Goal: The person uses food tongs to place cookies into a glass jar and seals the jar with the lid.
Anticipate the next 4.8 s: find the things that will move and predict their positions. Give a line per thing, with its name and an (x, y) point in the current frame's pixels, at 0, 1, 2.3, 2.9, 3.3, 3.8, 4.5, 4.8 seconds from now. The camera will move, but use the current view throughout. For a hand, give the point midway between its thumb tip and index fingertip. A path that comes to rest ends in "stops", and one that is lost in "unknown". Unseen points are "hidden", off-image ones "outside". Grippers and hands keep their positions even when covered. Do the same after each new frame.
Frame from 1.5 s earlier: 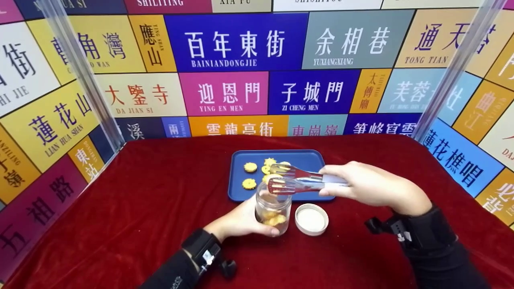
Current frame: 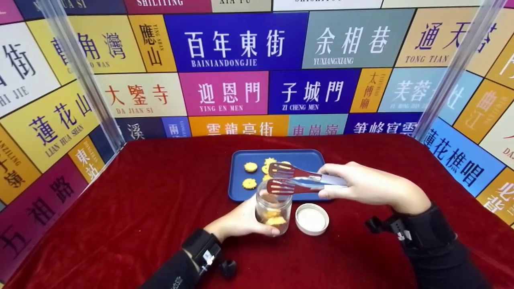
metal food tongs: (306, 181) (299, 174) (298, 182) (296, 188) (296, 189) (310, 183) (309, 182) (311, 179)
yellow cookie: hidden (273, 190) (273, 190) (273, 190) (273, 190) (293, 183) (292, 182) (294, 178)
right hand: (323, 186) (315, 182) (315, 191) (309, 191) (309, 193) (326, 189) (328, 189) (329, 184)

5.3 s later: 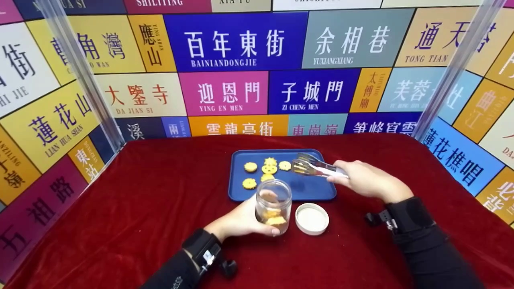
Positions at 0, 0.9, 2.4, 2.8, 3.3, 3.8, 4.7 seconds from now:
metal food tongs: (318, 168) (310, 169) (304, 184) (303, 184) (303, 183) (307, 168) (290, 176)
yellow cookie: (300, 166) (283, 168) (275, 189) (272, 210) hidden hidden hidden
right hand: (335, 174) (328, 176) (324, 192) (323, 191) (321, 189) (322, 177) (306, 181)

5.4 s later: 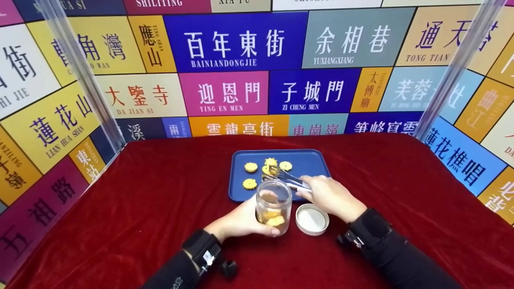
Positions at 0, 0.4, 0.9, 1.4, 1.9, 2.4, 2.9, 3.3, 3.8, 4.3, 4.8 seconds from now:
metal food tongs: (289, 180) (307, 180) (307, 181) (306, 182) (308, 179) (313, 171) (316, 164) (316, 163) (306, 178) (303, 184) (303, 184)
yellow cookie: (268, 177) (289, 178) (290, 180) (289, 179) (291, 178) (294, 171) (296, 164) (292, 163) (280, 180) (276, 190) (276, 190)
right hand: (304, 184) (319, 183) (318, 184) (316, 184) (320, 180) (325, 174) (329, 167) (329, 165) (320, 179) (316, 188) (316, 189)

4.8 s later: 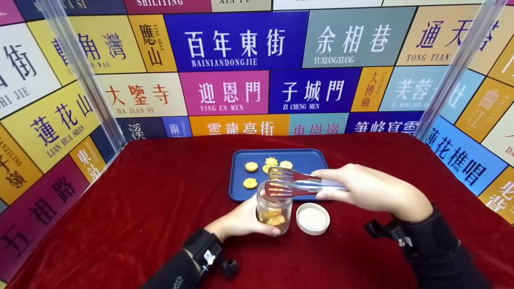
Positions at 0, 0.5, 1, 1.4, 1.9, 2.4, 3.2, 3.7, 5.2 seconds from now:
metal food tongs: (304, 184) (303, 181) (315, 161) (314, 159) (303, 161) (299, 165) (301, 170) (310, 165) (302, 169)
yellow cookie: (276, 189) (268, 212) hidden hidden hidden hidden hidden hidden hidden
yellow cookie: (286, 165) (286, 165) (286, 165) (286, 165) (286, 165) (285, 164) (289, 167) (297, 162) (279, 168)
right hand: (317, 188) (317, 184) (326, 166) (328, 164) (315, 162) (314, 171) (320, 176) (328, 172) (323, 176)

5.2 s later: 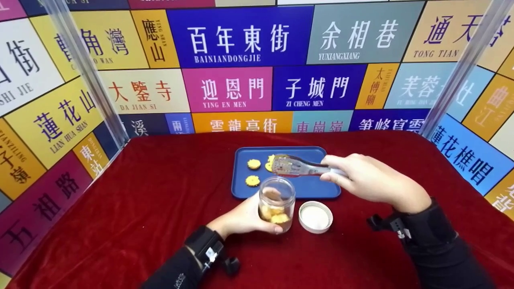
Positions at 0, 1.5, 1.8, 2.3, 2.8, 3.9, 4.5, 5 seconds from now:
metal food tongs: (305, 167) (305, 181) (305, 181) (305, 167) (304, 167) (273, 175) (269, 175) (272, 177)
yellow cookie: (282, 165) (278, 212) hidden hidden hidden hidden hidden hidden
right hand: (327, 174) (322, 186) (321, 185) (320, 174) (320, 173) (292, 177) (289, 178) (294, 179)

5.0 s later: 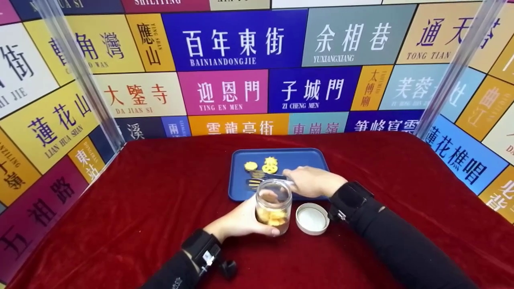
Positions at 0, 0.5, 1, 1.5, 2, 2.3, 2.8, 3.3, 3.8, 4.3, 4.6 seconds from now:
metal food tongs: (269, 179) (284, 170) (299, 164) (309, 156) (304, 167) (306, 173) (304, 182) (304, 184) (304, 182) stops
yellow cookie: (255, 182) (265, 170) (278, 164) (286, 154) (277, 167) (277, 175) (276, 186) (276, 188) (276, 186) (275, 213) hidden
right hand: (291, 181) (302, 176) (315, 170) (326, 164) (324, 174) (325, 181) (325, 189) (324, 190) (323, 189) (321, 184) (321, 185)

